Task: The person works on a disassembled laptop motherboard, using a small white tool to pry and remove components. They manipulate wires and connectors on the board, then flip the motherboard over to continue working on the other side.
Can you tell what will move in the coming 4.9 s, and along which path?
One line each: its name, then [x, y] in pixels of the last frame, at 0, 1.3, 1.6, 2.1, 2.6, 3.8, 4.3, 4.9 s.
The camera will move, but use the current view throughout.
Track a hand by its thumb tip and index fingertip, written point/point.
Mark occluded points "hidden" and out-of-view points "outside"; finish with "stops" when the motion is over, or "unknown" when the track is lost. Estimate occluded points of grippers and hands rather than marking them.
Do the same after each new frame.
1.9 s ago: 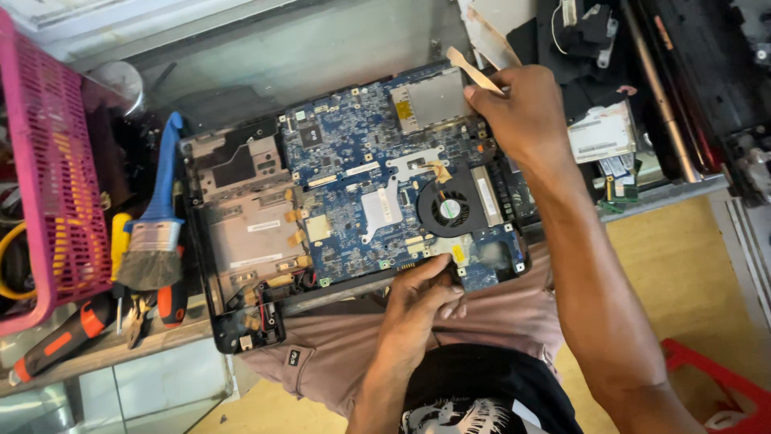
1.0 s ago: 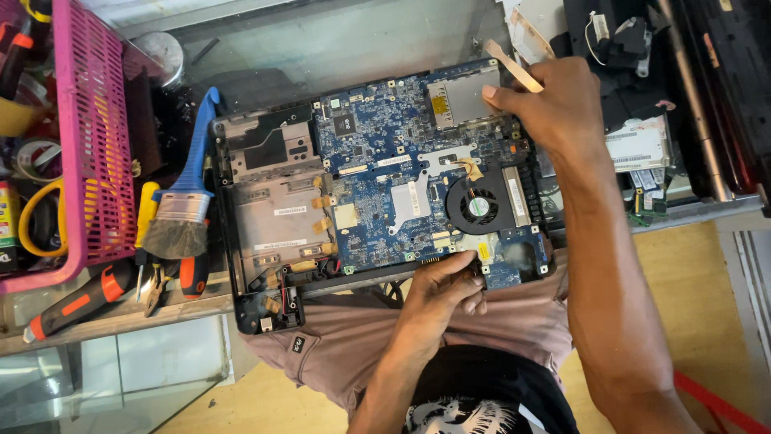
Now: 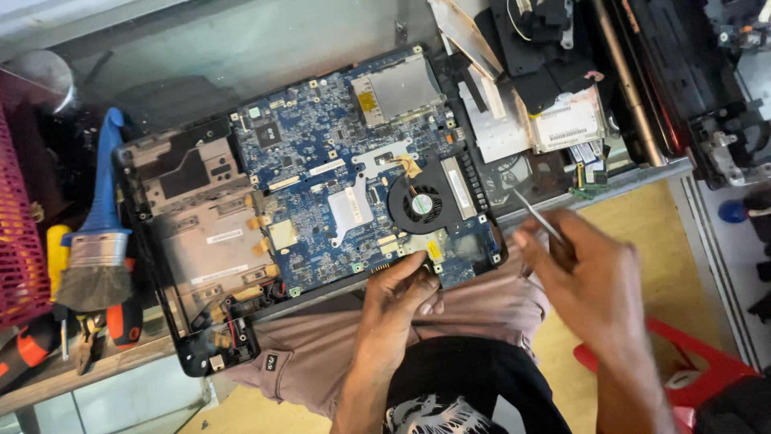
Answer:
flat metal pry tool: [545, 223] [533, 285] [533, 279] [530, 281] [522, 276] [524, 268] [523, 265] [531, 261]
left hand: [436, 283]/[434, 247] [435, 284]/[430, 251] [434, 287]/[432, 252] [434, 285]/[429, 247] [436, 284]/[435, 245] [435, 283]/[437, 245] [440, 283]/[433, 244] [444, 273]/[443, 263]
right hand: [523, 245]/[527, 231] [534, 288]/[536, 322] [538, 285]/[547, 319] [539, 303]/[534, 309] [526, 293]/[533, 304] [525, 285]/[533, 298] [526, 274]/[549, 308] [533, 264]/[566, 296]

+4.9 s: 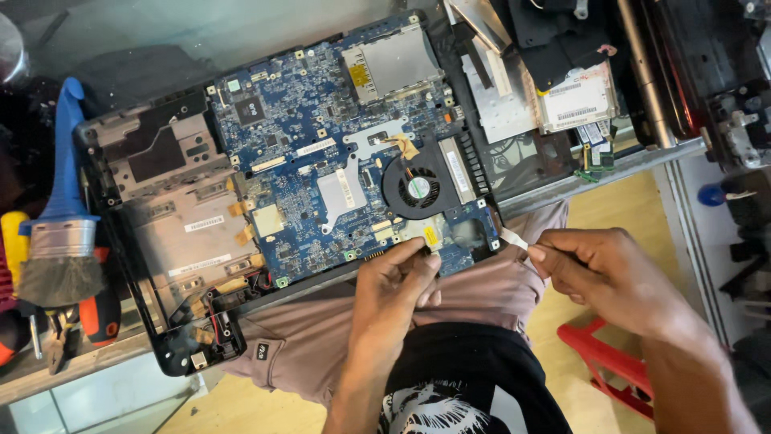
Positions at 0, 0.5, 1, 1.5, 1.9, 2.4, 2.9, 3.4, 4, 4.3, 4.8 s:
blue laptop motherboard: [349, 159] [362, 157] [368, 154] [368, 157] [368, 160] [368, 159] [367, 157] [368, 159] [355, 162] [357, 156] [354, 153]
flat metal pry tool: [530, 248] [534, 253] [530, 251] [530, 251] [545, 254] [529, 257] [519, 254] [526, 264] [532, 206] [533, 198] [526, 199]
left hand: [439, 262]/[438, 250] [453, 245]/[433, 287] [445, 246]/[448, 259] [443, 247]/[445, 251] [442, 246]/[444, 253] [441, 244]/[442, 261] [442, 245]/[445, 252] [444, 243]/[438, 268] [443, 274]/[443, 265] [441, 266]/[437, 228] [439, 268]/[446, 251]
right hand: [533, 252]/[566, 286] [537, 263]/[553, 281] [535, 266]/[548, 285] [536, 268]/[546, 277] [555, 271]/[556, 282] [532, 281]/[541, 291] [522, 292]/[527, 282] [530, 289]/[536, 296] [516, 226]/[527, 240] [531, 223]/[525, 229] [511, 218]/[504, 209]

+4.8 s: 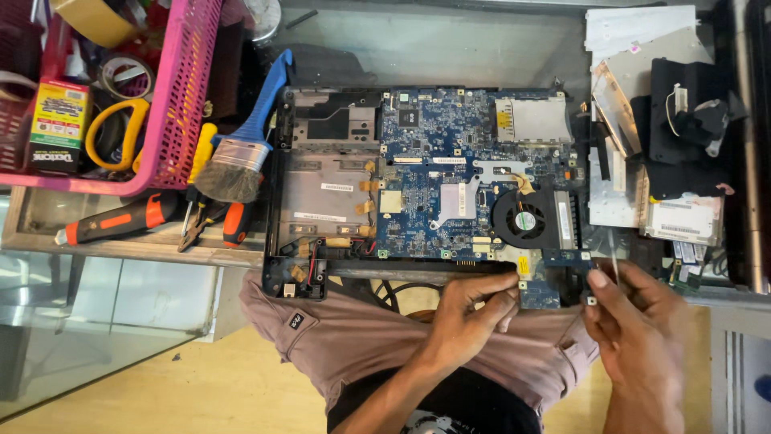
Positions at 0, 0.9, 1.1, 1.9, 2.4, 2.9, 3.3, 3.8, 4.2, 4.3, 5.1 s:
blue laptop motherboard: [477, 180] [477, 184] [476, 182] [486, 162] [447, 155] [339, 144] [247, 162] [252, 176] [244, 181] [245, 182] [251, 185]
flat metal pry tool: [616, 268] [605, 281] [611, 283] [667, 274] [595, 294] [397, 352] [502, 274] [598, 287] [586, 272] [586, 271] [582, 267]
black laptop bottom case: [357, 193] [357, 193] [357, 193] [357, 193] [357, 193] [357, 193] [357, 193] [435, 196] stops
left hand: [514, 298]/[524, 288] [389, 190]/[376, 166] [390, 188]/[379, 169] [375, 193]/[367, 163] [347, 196]/[353, 169] unknown
right hand: [597, 278]/[590, 271] [575, 288]/[580, 271] [574, 287]/[581, 274] [596, 273]/[628, 244] [483, 368]/[513, 277] [318, 367]/[274, 291] [484, 300]/[478, 268] [579, 286]/[593, 263] [574, 280]/[584, 258] stops

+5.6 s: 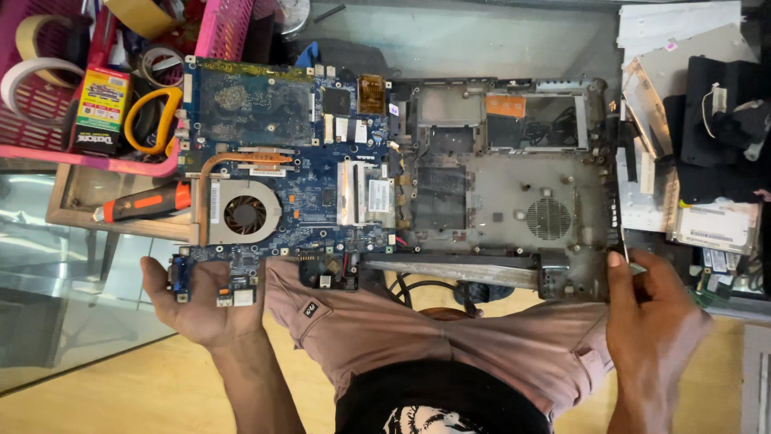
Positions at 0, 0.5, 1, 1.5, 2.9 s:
blue laptop motherboard: [287, 166] [296, 162] [301, 161] [296, 159] [280, 156]
flat metal pry tool: [625, 251] [593, 271] [534, 204] [539, 212] [539, 212]
left hand: [149, 261]/[192, 268] [188, 262]/[222, 237] [250, 305]/[277, 257] [322, 239]/[325, 253] [293, 239]/[295, 241]
right hand: [617, 261]/[630, 253] [580, 265]/[586, 258] [531, 209]/[534, 189] [408, 240]/[405, 234] [445, 233]/[445, 226]

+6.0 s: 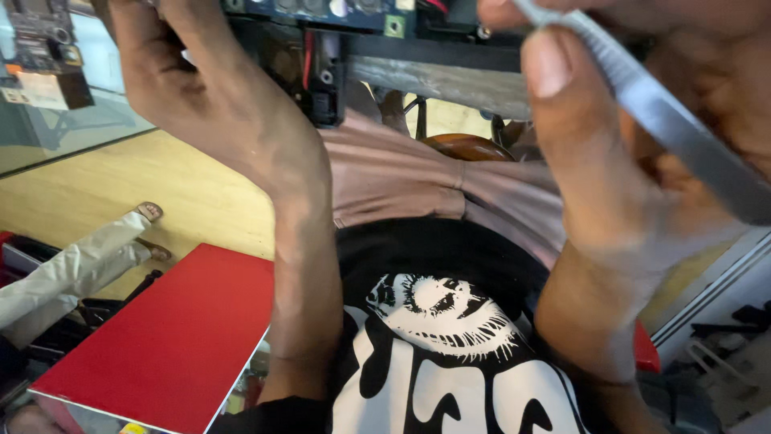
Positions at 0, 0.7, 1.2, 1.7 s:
blue laptop motherboard: [283, 7] outside outside outside
flat metal pry tool: [657, 111] [551, 86] [532, 70] [557, 76]
left hand: outside/[189, 42] outside/[236, 41] outside outside
right hand: [554, 30]/[524, 4] [487, 65]/[499, 26] [474, 12]/[498, 3] [495, 64]/[541, 21]

